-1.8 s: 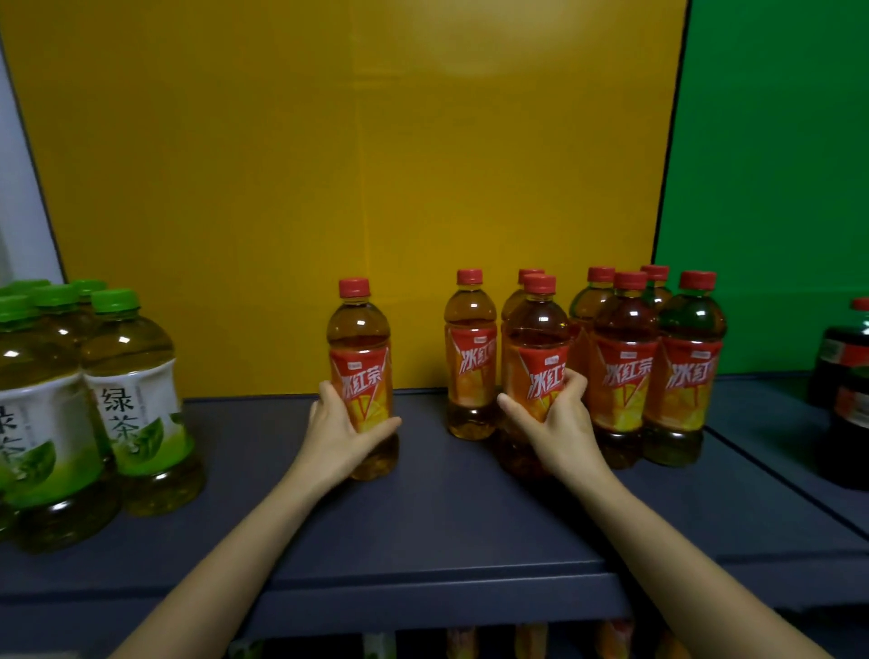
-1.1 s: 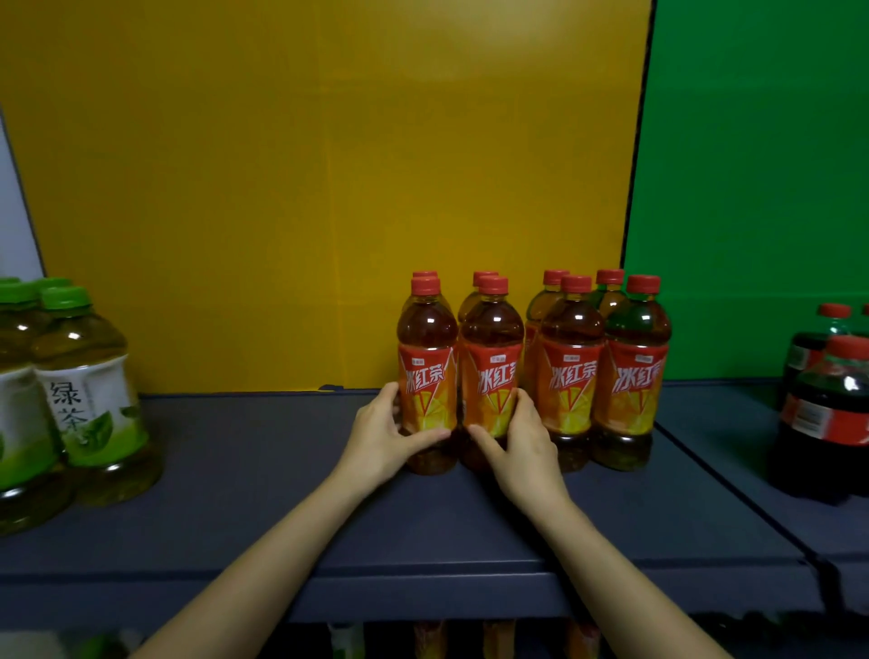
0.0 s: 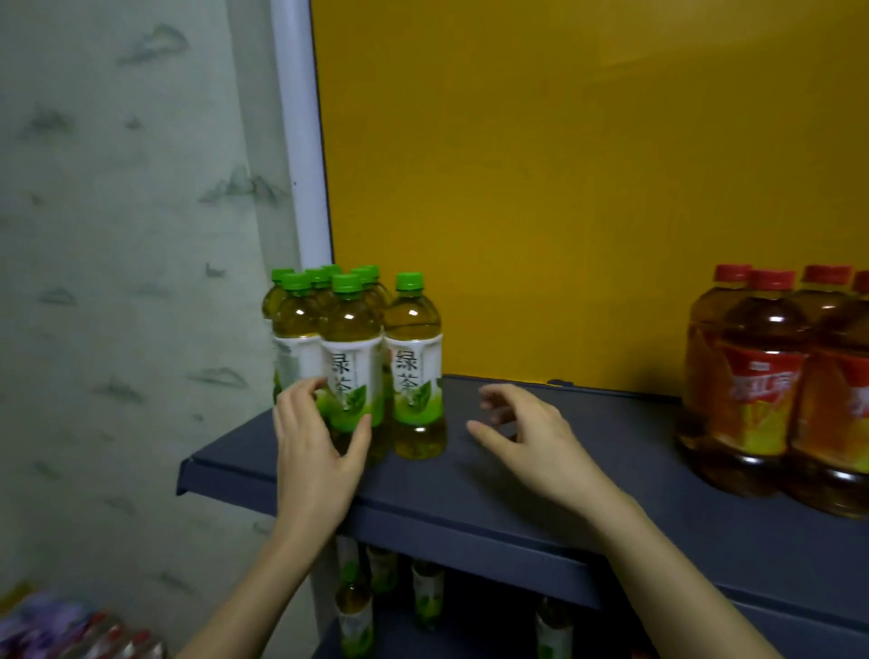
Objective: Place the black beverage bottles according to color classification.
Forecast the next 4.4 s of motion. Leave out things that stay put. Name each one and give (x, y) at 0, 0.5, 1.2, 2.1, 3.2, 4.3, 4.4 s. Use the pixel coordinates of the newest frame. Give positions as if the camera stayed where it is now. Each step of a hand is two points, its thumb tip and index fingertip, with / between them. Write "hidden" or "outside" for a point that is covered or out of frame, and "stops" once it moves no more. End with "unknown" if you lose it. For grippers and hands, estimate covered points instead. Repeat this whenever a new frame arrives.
green tea bottle: (352, 367) (360, 368) (502, 356) (522, 326) stops
green tea bottle: (414, 365) (419, 365) (579, 361) (571, 298) stops
green tea bottle: (300, 356) (300, 356) (300, 356) (300, 356) (313, 364) (505, 370) (515, 370)
green tea bottle: (373, 299) (373, 299) (373, 299) (373, 299) (404, 361) (595, 379) (595, 377)
left hand: (365, 417)/(328, 383) (375, 425)/(336, 376) (520, 410)/(488, 372) (433, 383)/(429, 371) (351, 408)/(313, 375) (531, 429)/(511, 376) (535, 429)/(518, 377)
right hand: (463, 421)/(471, 389) (387, 400)/(431, 376) (544, 394)/(584, 359) (544, 366)/(564, 347) (350, 398)/(396, 362) (537, 412)/(593, 372) (544, 420)/(603, 372)

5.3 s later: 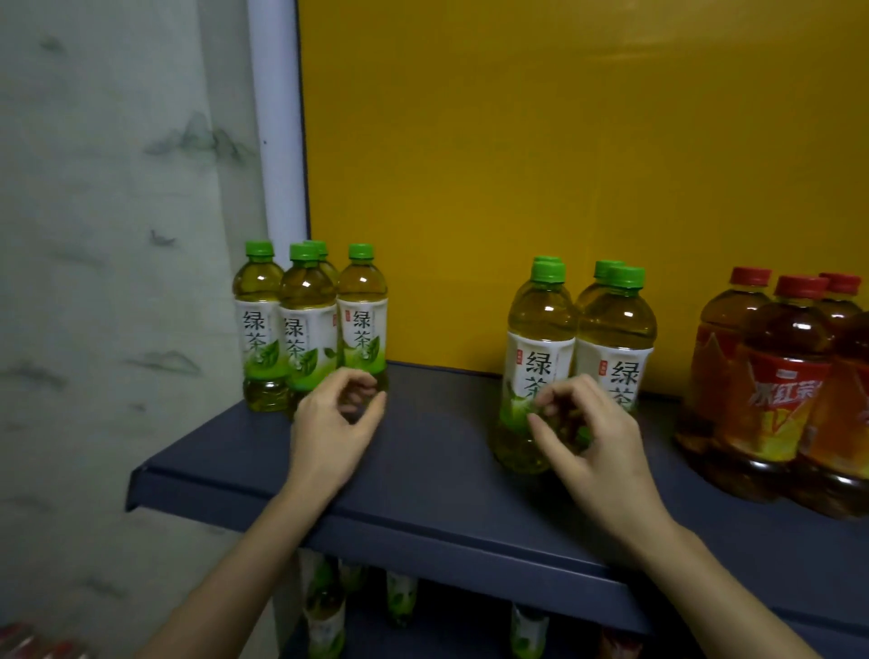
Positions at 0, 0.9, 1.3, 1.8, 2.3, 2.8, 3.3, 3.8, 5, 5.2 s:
green tea bottle: (310, 333) (311, 330) (366, 334) (425, 332) (415, 330) stops
green tea bottle: (361, 323) (372, 327) (437, 337) (475, 336) (464, 334) stops
green tea bottle: (262, 327) (262, 327) (262, 327) (262, 327) (262, 327) (273, 326) (282, 330) (385, 350) (405, 344) (405, 344)
green tea bottle: (326, 273) (326, 273) (326, 273) (326, 273) (326, 273) (329, 322) (357, 331) (460, 361) (459, 354) (459, 354)
left hand: (384, 395)/(376, 385) (326, 385)/(293, 339) (379, 386)/(348, 341) (435, 383)/(407, 343) (322, 346)/(309, 311) (292, 369)/(253, 341) (306, 367)/(271, 346) (406, 400)/(370, 364) (408, 422)/(396, 366) (408, 422)/(394, 395)
right hand: (526, 418)/(533, 406) (345, 367)/(385, 335) (409, 376)/(460, 333) (448, 376)/(492, 337) (403, 385)/(457, 337) (292, 359)/(339, 333) (320, 371)/(362, 341) (419, 398)/(462, 368) (470, 422)/(483, 412) (544, 489)/(548, 471)

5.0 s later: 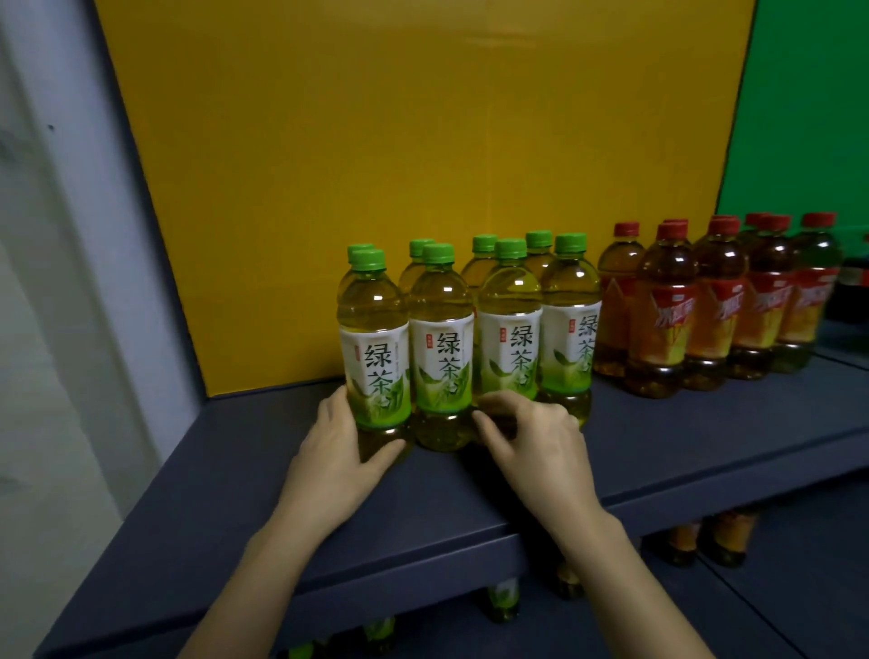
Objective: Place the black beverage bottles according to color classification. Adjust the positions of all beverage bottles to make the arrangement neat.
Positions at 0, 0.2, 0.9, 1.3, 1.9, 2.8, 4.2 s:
left hand: (401, 436)/(361, 381) (419, 434)/(394, 411) outside outside outside outside/(850, 303) (845, 311)/(798, 291)
right hand: (474, 411)/(477, 398) (579, 445)/(569, 428) outside outside outside outside (839, 306)/(836, 277)

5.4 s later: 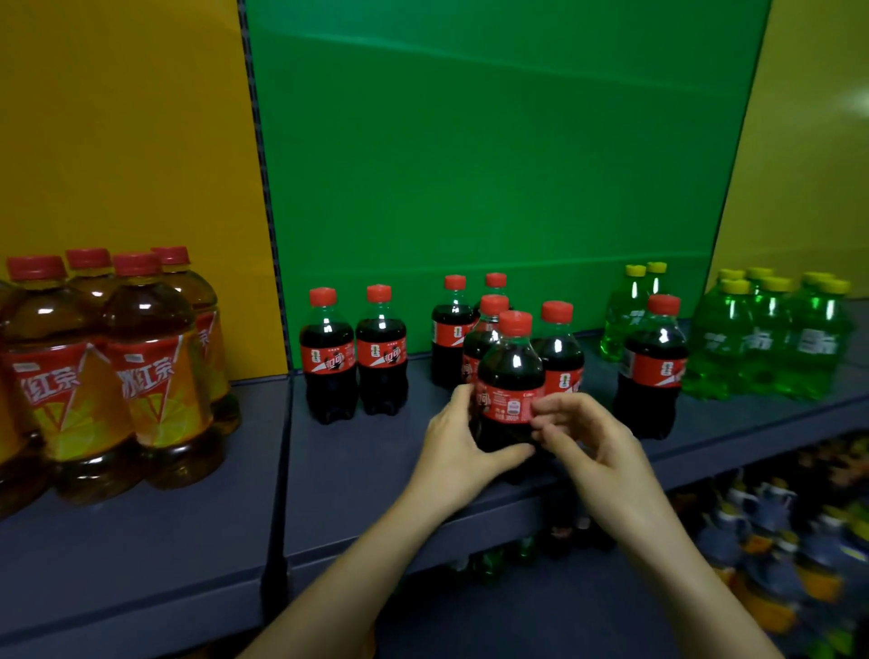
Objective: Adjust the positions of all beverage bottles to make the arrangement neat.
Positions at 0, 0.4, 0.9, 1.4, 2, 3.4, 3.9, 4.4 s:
small cola bottle: (511, 394) (406, 396) (341, 390) (330, 385) (330, 378) stops
small cola bottle: (483, 351) (483, 351) (472, 360) (451, 355) (394, 370) stops
small cola bottle: (452, 332) (452, 332) (452, 332) (452, 332) (452, 332) (469, 324) (471, 334) (476, 333)
small cola bottle: (496, 291) (496, 291) (496, 291) (496, 291) (496, 291) (494, 324) (485, 333) (480, 335)
left hand: (534, 448)/(502, 392) (444, 440)/(400, 388) (382, 421)/(325, 380) (368, 423)/(309, 387) (353, 416)/(307, 383) (473, 360)/(439, 349) (461, 374)/(424, 362) (457, 376)/(413, 359)
right hand: (542, 428)/(528, 413) (494, 415)/(509, 361) (451, 397)/(498, 347) (421, 380)/(468, 347) (373, 409)/(410, 351) (476, 364)/(501, 339) (467, 374)/(491, 347) (463, 377)/(490, 352)

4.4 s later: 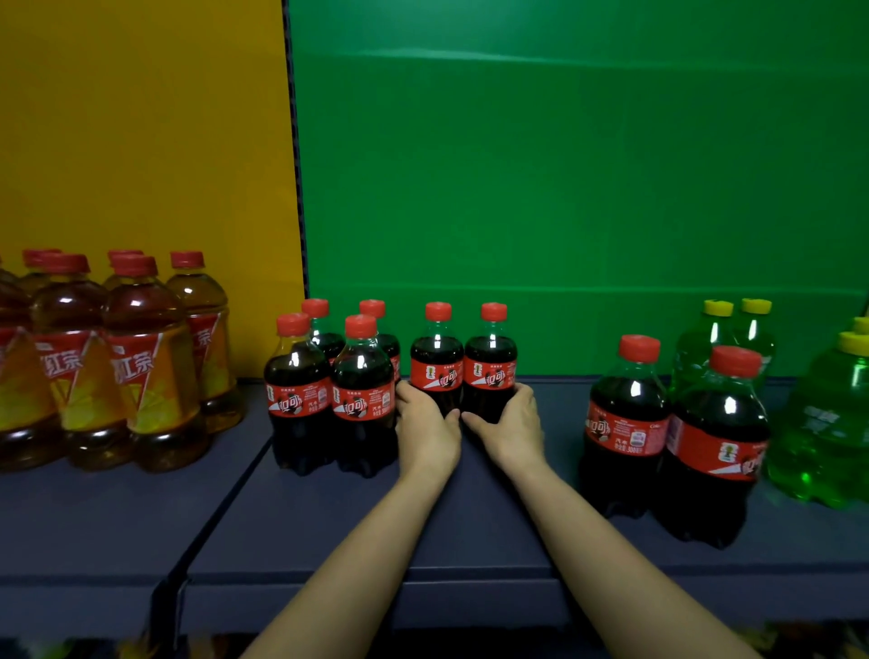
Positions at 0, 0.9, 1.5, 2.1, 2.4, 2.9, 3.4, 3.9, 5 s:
small cola bottle: (437, 367) (427, 341) stops
small cola bottle: (626, 427) (600, 414) (504, 411) (441, 394) stops
small cola bottle: (716, 446) (716, 446) (625, 425) (511, 398) stops
green Sprite bottle: (828, 421) (828, 421) (828, 421) (828, 421) (828, 421) (828, 421) (828, 421) (814, 419) (648, 396)
green Sprite bottle: outside outside outside outside outside outside outside outside (726, 401)
left hand: (455, 410)/(410, 383) (663, 485)/(607, 422) (555, 471)/(500, 416) (481, 435)/(423, 405) (479, 434)/(418, 404) (549, 461)/(543, 453) outside/(793, 416) (859, 463)/(766, 406) (675, 451)/(620, 400)
right hand: (464, 411)/(506, 387) (715, 505)/(758, 462) (598, 481)/(631, 414) (486, 446)/(518, 387) (479, 444)/(513, 388) (663, 463)/(669, 439) outside outside (708, 439)/(726, 386)

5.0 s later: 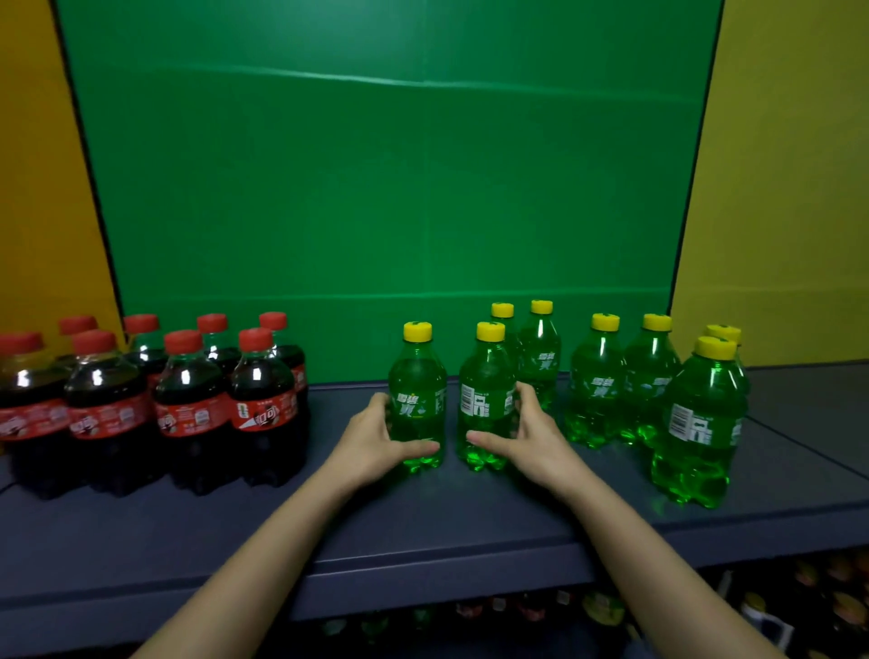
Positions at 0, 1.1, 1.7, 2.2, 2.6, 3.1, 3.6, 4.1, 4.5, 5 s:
green Sprite bottle: (417, 397) (380, 376) (376, 374) (375, 356) stops
green Sprite bottle: (487, 397) (437, 373) (425, 371) (426, 360) stops
green Sprite bottle: (508, 337) (508, 337) (508, 337) (508, 337) (499, 359) (498, 376) (379, 402) (365, 395) stops
green Sprite bottle: (539, 355) (539, 355) (539, 355) (539, 355) (539, 354) (533, 356) (483, 385) (429, 398) stops
left hand: (437, 447)/(406, 402) (401, 413)/(362, 385) (396, 416)/(358, 381) (503, 417)/(492, 372) (517, 388)/(472, 354) (516, 407)/(470, 369) (404, 441)/(363, 392) (379, 427)/(335, 371) (530, 436)/(523, 403) (620, 422)/(578, 385)
right hand: (463, 434)/(500, 383) (415, 406)/(447, 378) (414, 407)/(445, 366) (531, 381)/(550, 354) (531, 380)/(566, 356) (518, 385)/(554, 357) (460, 417)/(504, 373) (417, 434)/(456, 386) (674, 450)/(723, 417) (669, 474)/(684, 425)

